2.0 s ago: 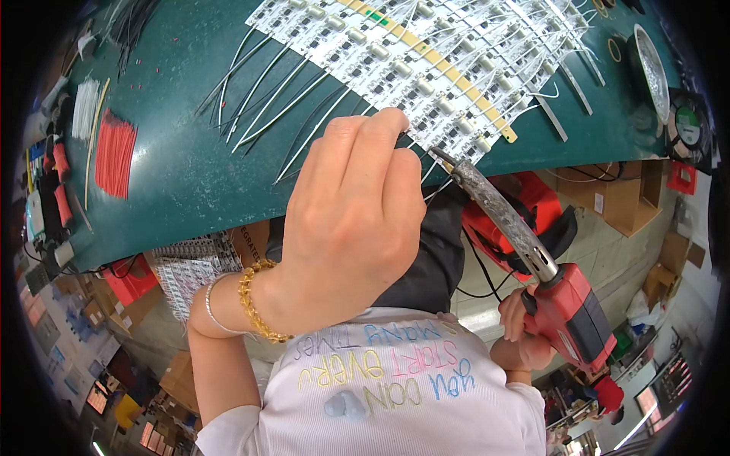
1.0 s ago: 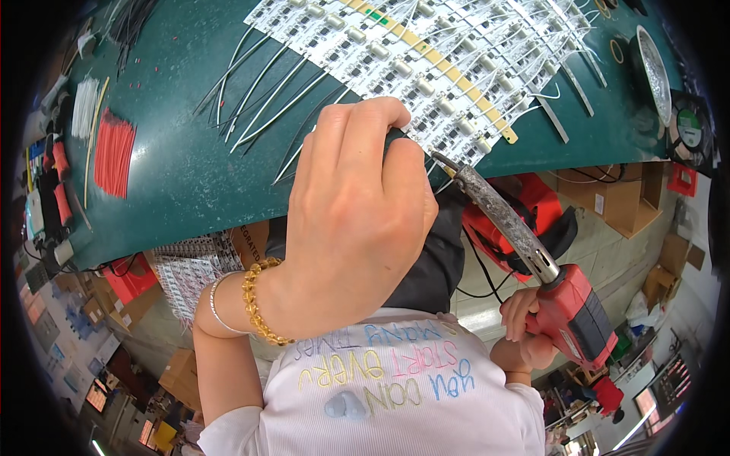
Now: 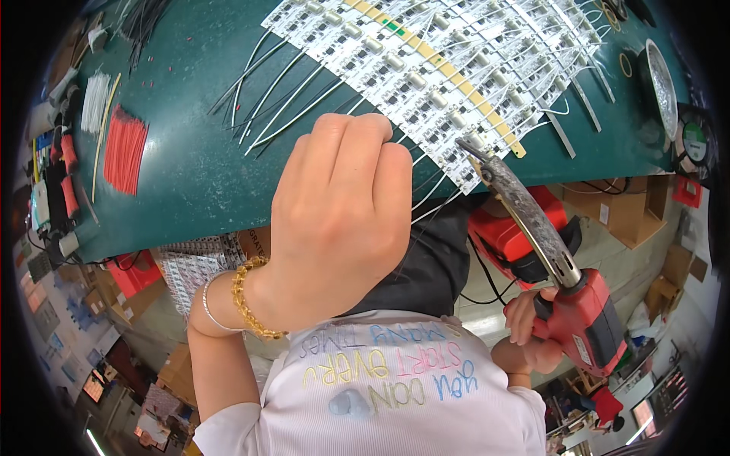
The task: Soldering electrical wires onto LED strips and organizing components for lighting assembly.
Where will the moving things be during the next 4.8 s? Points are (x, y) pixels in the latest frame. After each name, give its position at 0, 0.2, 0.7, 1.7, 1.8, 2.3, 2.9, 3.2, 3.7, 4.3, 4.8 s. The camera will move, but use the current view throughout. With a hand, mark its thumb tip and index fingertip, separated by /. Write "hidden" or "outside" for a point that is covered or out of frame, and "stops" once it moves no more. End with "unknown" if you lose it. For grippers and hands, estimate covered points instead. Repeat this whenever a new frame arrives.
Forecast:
red soldering gun: (573, 293) (559, 286) (565, 285) (577, 282) (577, 281) (552, 269) (554, 272) (570, 276) (572, 271) (567, 263) (547, 250)
left hand: (374, 167)/(391, 158) (376, 164)/(389, 156) (384, 171)/(392, 161) (366, 154)/(378, 138) (363, 152)/(374, 143) (367, 149)/(373, 140) (371, 154)/(377, 145) (370, 153)/(376, 145) (353, 145)/(356, 127) (345, 129)/(348, 121) (352, 131)/(352, 122)
right hand: (560, 368)/(545, 281) (555, 336)/(532, 287) (553, 357)/(536, 284) (559, 366)/(542, 273) (547, 361)/(532, 274) (547, 315)/(523, 285) (542, 337)/(535, 282) (558, 346)/(537, 265) (556, 352)/(535, 258) (550, 342)/(533, 248) (536, 316)/(514, 294)

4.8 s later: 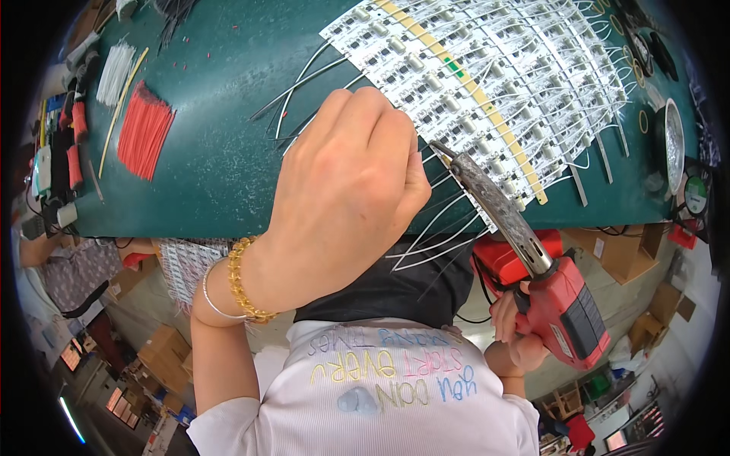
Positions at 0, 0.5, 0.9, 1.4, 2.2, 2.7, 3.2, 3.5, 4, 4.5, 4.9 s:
red soldering gun: (547, 283) (552, 285) (557, 291) (586, 283) (651, 252) (627, 209) (571, 153) (547, 140) (543, 133) (568, 146) (565, 157)
small bunch of red wires: hidden hidden hidden hidden (130, 133) (270, 55) (303, 45) (302, 53) (301, 54) (289, 49) (278, 66)
right hand: (532, 342)/(512, 319) (537, 343)/(524, 297) (539, 363)/(526, 286) (553, 351)/(536, 286) (587, 331)/(627, 236) (567, 338)/(575, 201) (559, 286)/(544, 183) (553, 280)/(518, 178) (551, 263)/(522, 185) (563, 280)/(541, 185) unknown

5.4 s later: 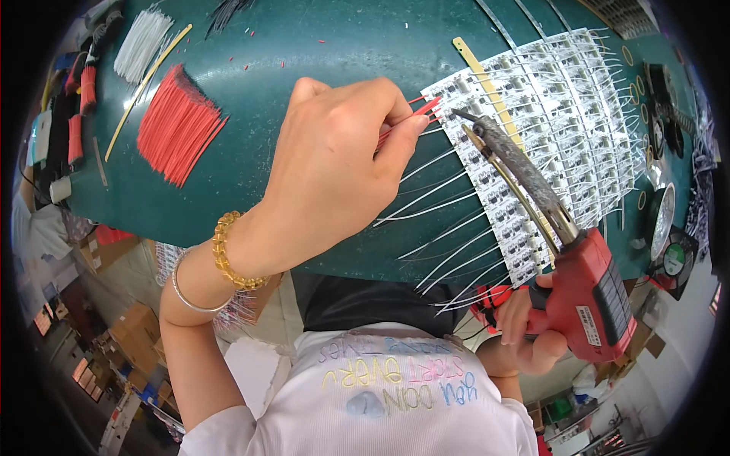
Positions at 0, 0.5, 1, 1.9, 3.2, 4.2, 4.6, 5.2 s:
red soldering gun: (576, 253) (576, 250) (588, 268) (566, 275) (564, 295) (564, 286) (631, 336) (617, 316)
small bunch of red wires: (408, 120) (406, 128) (404, 137) (408, 150) (439, 163) (429, 171) (409, 166) (453, 191)
right hand: (557, 347)/(545, 264) (555, 342)/(543, 266) (564, 355)/(553, 265) (546, 360)/(535, 272) (544, 375)/(526, 299) (545, 365)/(538, 283) (591, 380)/(614, 322) (588, 375)/(592, 308)

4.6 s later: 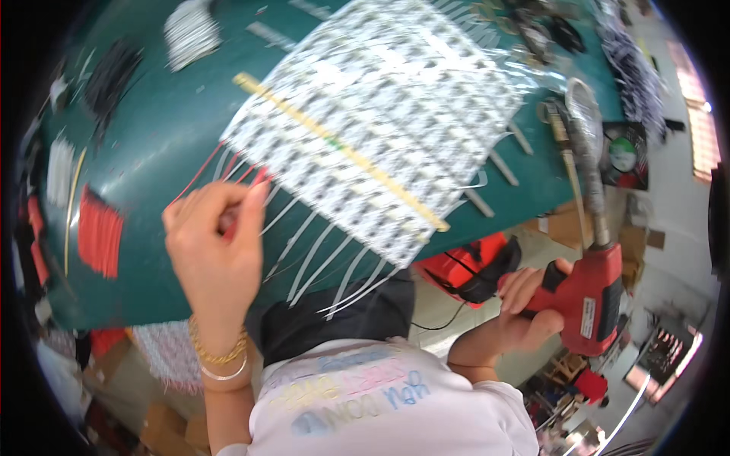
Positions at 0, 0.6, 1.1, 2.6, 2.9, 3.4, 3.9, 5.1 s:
red soldering gun: (594, 262) (567, 248) (476, 273) (491, 286) (479, 285) (489, 280) (472, 274) (583, 247)
small bunch of red wires: (246, 199) (287, 205) (284, 207) (303, 207) (309, 206) (305, 208) (304, 209) (315, 248)
left hand: (259, 189)/(249, 203) (280, 214)/(273, 213) (291, 201)/(281, 214) (304, 213)/(298, 223) (305, 210)/(299, 223) (305, 210)/(297, 223) (304, 208)/(296, 222) (299, 251)/(296, 256)
right hand: (562, 331)/(568, 255) (559, 325)/(535, 252) (468, 364)/(447, 283) (498, 366)/(458, 287) (478, 369)/(451, 287) (501, 359)/(458, 281) (478, 352)/(445, 286) (570, 313)/(554, 244)

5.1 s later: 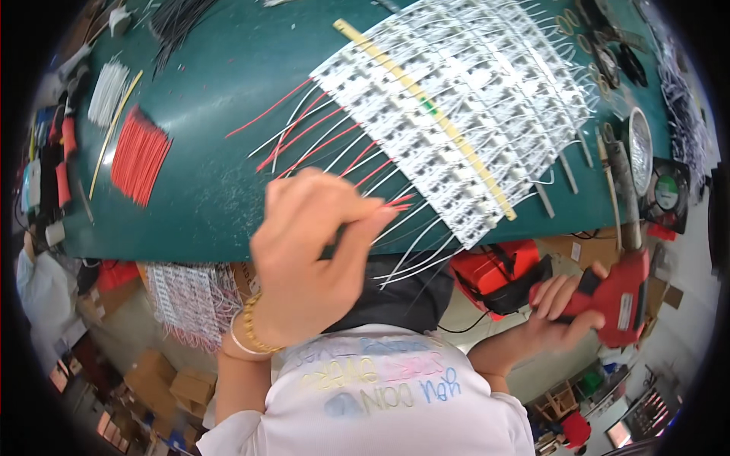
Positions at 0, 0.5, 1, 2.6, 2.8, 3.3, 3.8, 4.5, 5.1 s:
red soldering gun: (625, 267) (538, 299) (529, 296) (533, 303) (529, 301) (537, 305) (545, 274) (554, 201) (529, 232)
small bunch of red wires: (390, 205) (397, 175) (406, 173) (409, 199) (409, 204) (409, 200) (367, 204) (419, 231) (409, 229)
left hand: (371, 206)/(369, 209) (401, 186)/(390, 198) (398, 182)/(391, 192) (400, 199)/(399, 203) (403, 200)/(400, 204) (405, 198)/(400, 203) (363, 217)/(356, 211) (407, 244)/(405, 237) (442, 301)/(437, 295)
right hand: (603, 329)/(599, 260) (497, 371)/(503, 313) (503, 351)/(492, 328) (532, 373)/(511, 303) (520, 376)/(500, 312) (533, 370)/(511, 300) (531, 347)/(520, 281) (511, 253)/(527, 209) (457, 284)/(494, 240)

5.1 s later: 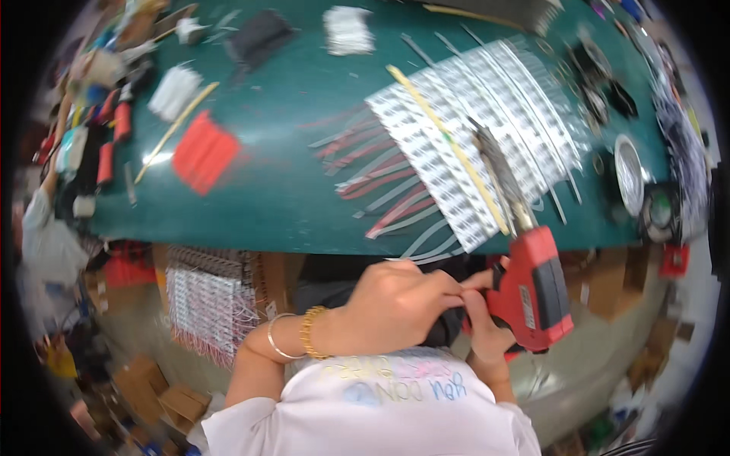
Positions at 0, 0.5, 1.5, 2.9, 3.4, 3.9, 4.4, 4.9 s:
red soldering gun: (527, 245) (549, 272) (530, 318) (534, 335) (540, 331) (541, 344) (533, 348) (548, 336)
small bunch of red wires: (432, 235) (425, 236) (420, 234) (441, 237) (447, 234) (455, 250) stops
left hand: (455, 302)/(451, 295) (424, 239)/(424, 239) (421, 224)/(420, 228) (431, 241)/(429, 240) (432, 238)/(431, 235) (442, 254)/(444, 256) stops
right hand: (467, 294)/(498, 252) (495, 316)/(520, 268) (526, 374)/(508, 326) (528, 386)/(514, 336) (530, 384)/(519, 327) (533, 392)/(520, 337) (529, 394)/(517, 345) (534, 385)/(522, 329)

